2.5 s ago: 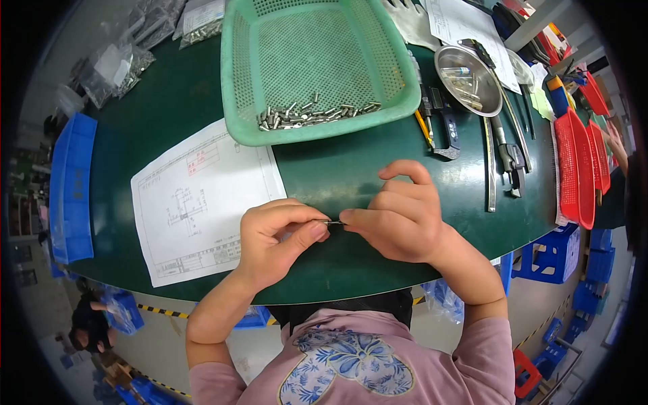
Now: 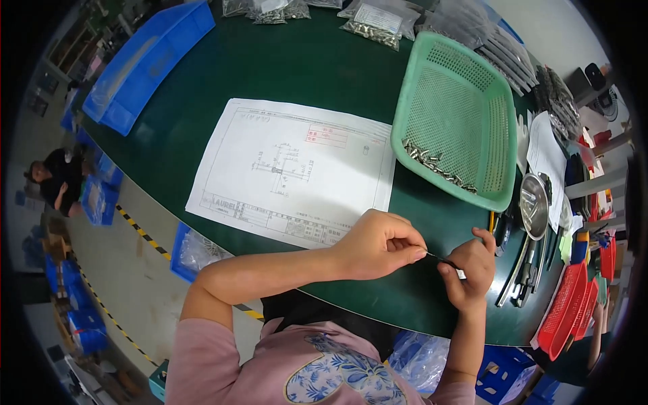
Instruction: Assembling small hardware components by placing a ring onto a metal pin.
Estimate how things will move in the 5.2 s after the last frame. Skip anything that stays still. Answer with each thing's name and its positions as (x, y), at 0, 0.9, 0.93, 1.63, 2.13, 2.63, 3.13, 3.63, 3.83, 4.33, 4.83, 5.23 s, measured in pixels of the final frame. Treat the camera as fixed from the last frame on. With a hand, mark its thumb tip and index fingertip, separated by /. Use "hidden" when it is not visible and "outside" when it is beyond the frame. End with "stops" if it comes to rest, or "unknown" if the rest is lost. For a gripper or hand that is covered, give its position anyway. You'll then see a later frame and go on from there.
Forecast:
thin black-handled gauge tool: (446, 261) (404, 252) (404, 251) (420, 255) (430, 256) (428, 257) (432, 260) (432, 258) (437, 257) (431, 259) (430, 262) (438, 259)
small steel pin: (424, 252) (386, 245) (390, 246) (409, 250) (415, 251) (417, 254) (420, 258) stops
left hand: (419, 255)/(421, 253) (388, 247)/(389, 248) (390, 245)/(391, 246) (404, 252)/(404, 250) (408, 255)/(408, 253) (410, 257)/(412, 254) (414, 260)/(410, 258) (415, 259)/(408, 259) (414, 260)/(408, 261) (414, 262)/(409, 262) (416, 261)/(410, 259) (415, 261)/(409, 265)
right hand: (439, 261)/(449, 262) (411, 251)/(423, 250) (412, 252)/(423, 251) (420, 255)/(428, 253) (424, 257)/(432, 252) (429, 258)/(434, 255) (429, 262)/(435, 258) (430, 262)/(433, 260) (433, 257)/(436, 255) (431, 260)/(436, 258) (427, 264)/(430, 261) (430, 259)/(435, 253)

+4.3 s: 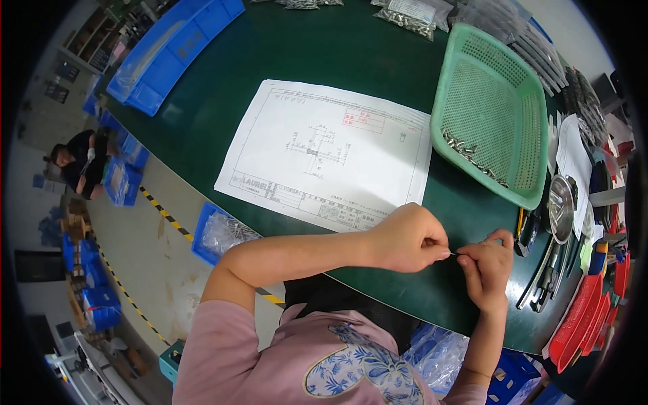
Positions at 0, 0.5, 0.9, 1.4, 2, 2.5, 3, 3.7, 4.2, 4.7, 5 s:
thin black-handled gauge tool: (459, 254) (458, 258) (466, 255) (460, 254) (462, 262) (472, 263) (475, 259) (454, 257) stops
right hand: (459, 256)/(464, 254) (455, 259)/(458, 257) (458, 254)/(463, 249) (460, 255)/(463, 252) (457, 266)/(460, 266) (456, 264)/(466, 261) (464, 257)/(469, 256) (449, 260)/(452, 256) (452, 256)/(460, 248) (449, 257)/(453, 252) (448, 257)/(452, 252)

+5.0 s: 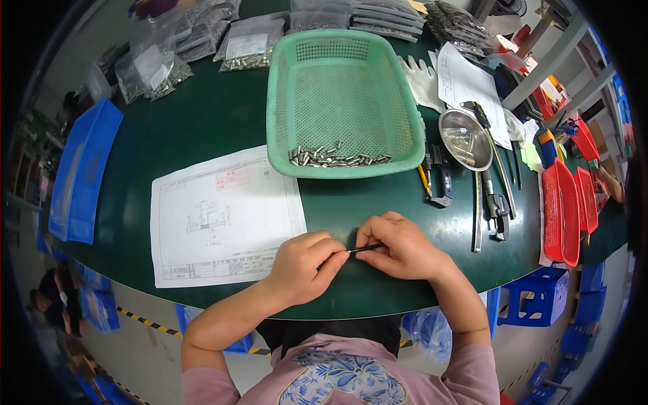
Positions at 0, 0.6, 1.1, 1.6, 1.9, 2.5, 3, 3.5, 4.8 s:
thin black-handled gauge tool: (367, 248) (363, 248) (369, 229) (370, 232) (373, 215) (363, 231) (357, 232) (367, 228) (360, 229)
small steel pin: (346, 252) (342, 252) (304, 130) (338, 109) (359, 122) stops
small steel pin: hidden hidden hidden hidden (350, 189) (337, 223) (340, 228) (336, 225) (341, 230)
left hand: (344, 254)/(339, 254) (341, 256)/(336, 255) (295, 132)/(297, 125) (331, 139)/(326, 134) (347, 191)/(345, 178) (333, 226)/(333, 216) (337, 233)/(337, 222) (335, 232)/(334, 221) (341, 229)/(337, 228)
right hand: (360, 253)/(364, 247) (355, 257)/(360, 242) (357, 232)/(364, 227) (366, 233)/(369, 227) (375, 220)/(379, 213) (364, 233)/(369, 225) (358, 237)/(371, 234) (365, 231)/(375, 227) (361, 238)/(368, 231)

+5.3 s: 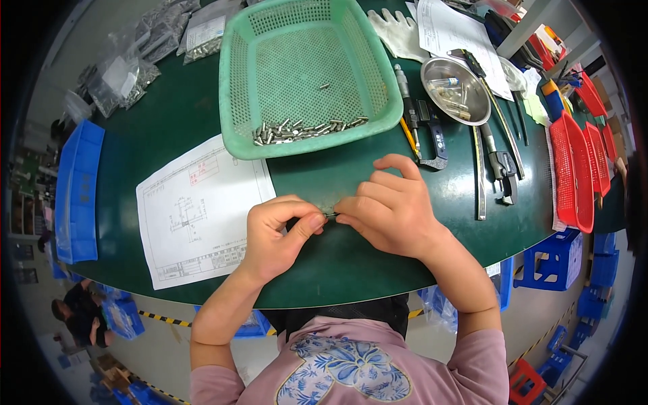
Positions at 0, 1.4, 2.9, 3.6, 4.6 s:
thin black-handled gauge tool: (336, 215) (337, 220) (334, 215) (355, 216) (347, 230)
small steel pin: (324, 215) (324, 221) (316, 216) (306, 222) (307, 242)
left hand: (321, 217)/(322, 219) (324, 225)/(322, 225) (311, 209)/(309, 226) (293, 211)/(309, 236) (294, 229)/(316, 252)
right hand: (344, 212)/(349, 204) (343, 222)/(342, 212) (343, 220)/(347, 209) (342, 226)/(349, 211) (342, 237)/(343, 226)

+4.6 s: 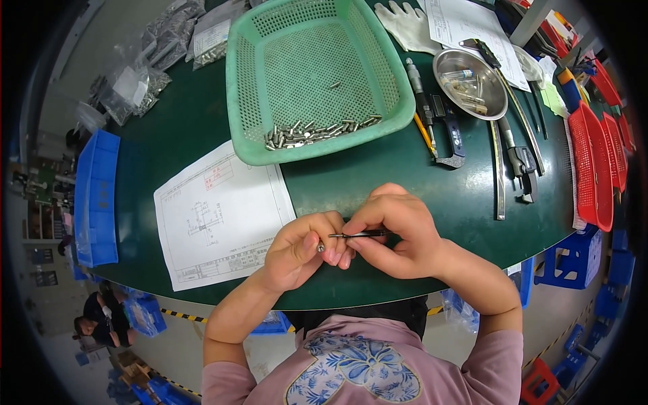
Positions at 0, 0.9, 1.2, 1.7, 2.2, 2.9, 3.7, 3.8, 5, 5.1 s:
thin black-handled gauge tool: (360, 234) (350, 242) (349, 244) (352, 244) (354, 244) (351, 231) (375, 199) (377, 196) (328, 209) (325, 212)
small steel pin: (320, 247) (328, 245) (330, 244) (334, 246) (335, 246) (333, 232) (300, 203) (291, 173) (321, 80) (321, 80)
left hand: (306, 235)/(330, 257) (315, 235)/(331, 251) (316, 237)/(332, 249) (324, 246)/(335, 245) (330, 252)/(337, 242) (335, 238)/(333, 230) (309, 201)/(302, 195) (295, 176)/(288, 168) (298, 202)/(298, 195) (298, 206)/(298, 199)
right hand: (356, 241)/(356, 231) (370, 237)/(362, 235) (368, 240)/(362, 237) (370, 240)/(366, 239) (374, 242)/(368, 239) (368, 230)/(366, 226) (372, 207)/(376, 201) (378, 199)/(382, 193) (336, 214)/(342, 209) (334, 215)/(340, 210)

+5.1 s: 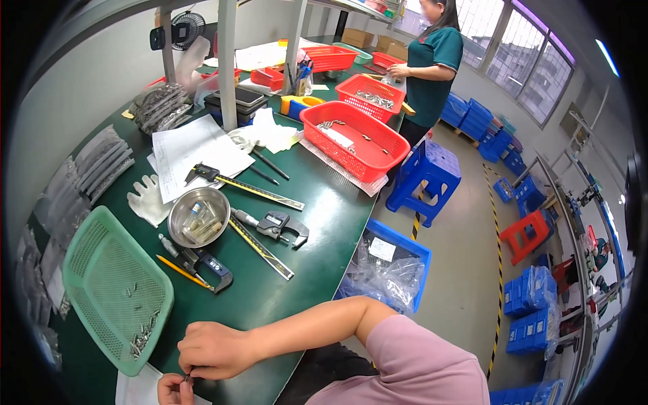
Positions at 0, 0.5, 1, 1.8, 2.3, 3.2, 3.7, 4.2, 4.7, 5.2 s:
thin black-handled gauge tool: (189, 376) (191, 379) (203, 372) (204, 372) (207, 366) (206, 371) (213, 374) (211, 373) (211, 376) (201, 374)
small steel pin: (186, 380) (189, 385) (202, 378) (202, 378) (200, 378) (202, 376) (205, 381) (208, 379) (210, 381) (200, 380)
left hand: (185, 381)/(181, 377) (187, 385)/(185, 386) (205, 381)/(197, 379) (205, 383)/(197, 377) (203, 382)/(198, 379) (202, 379)/(207, 377) (203, 379)/(203, 382) (209, 381)/(208, 383) (209, 384)/(210, 387) (198, 383)/(205, 393)
right hand: (197, 373)/(193, 368) (197, 378)/(195, 373) (209, 371)/(204, 366) (212, 368)/(203, 364) (212, 372)/(211, 360) (212, 368)/(201, 363) (220, 376)/(217, 368) (217, 375)/(213, 369) (218, 380)/(217, 375) (210, 377)/(204, 367)

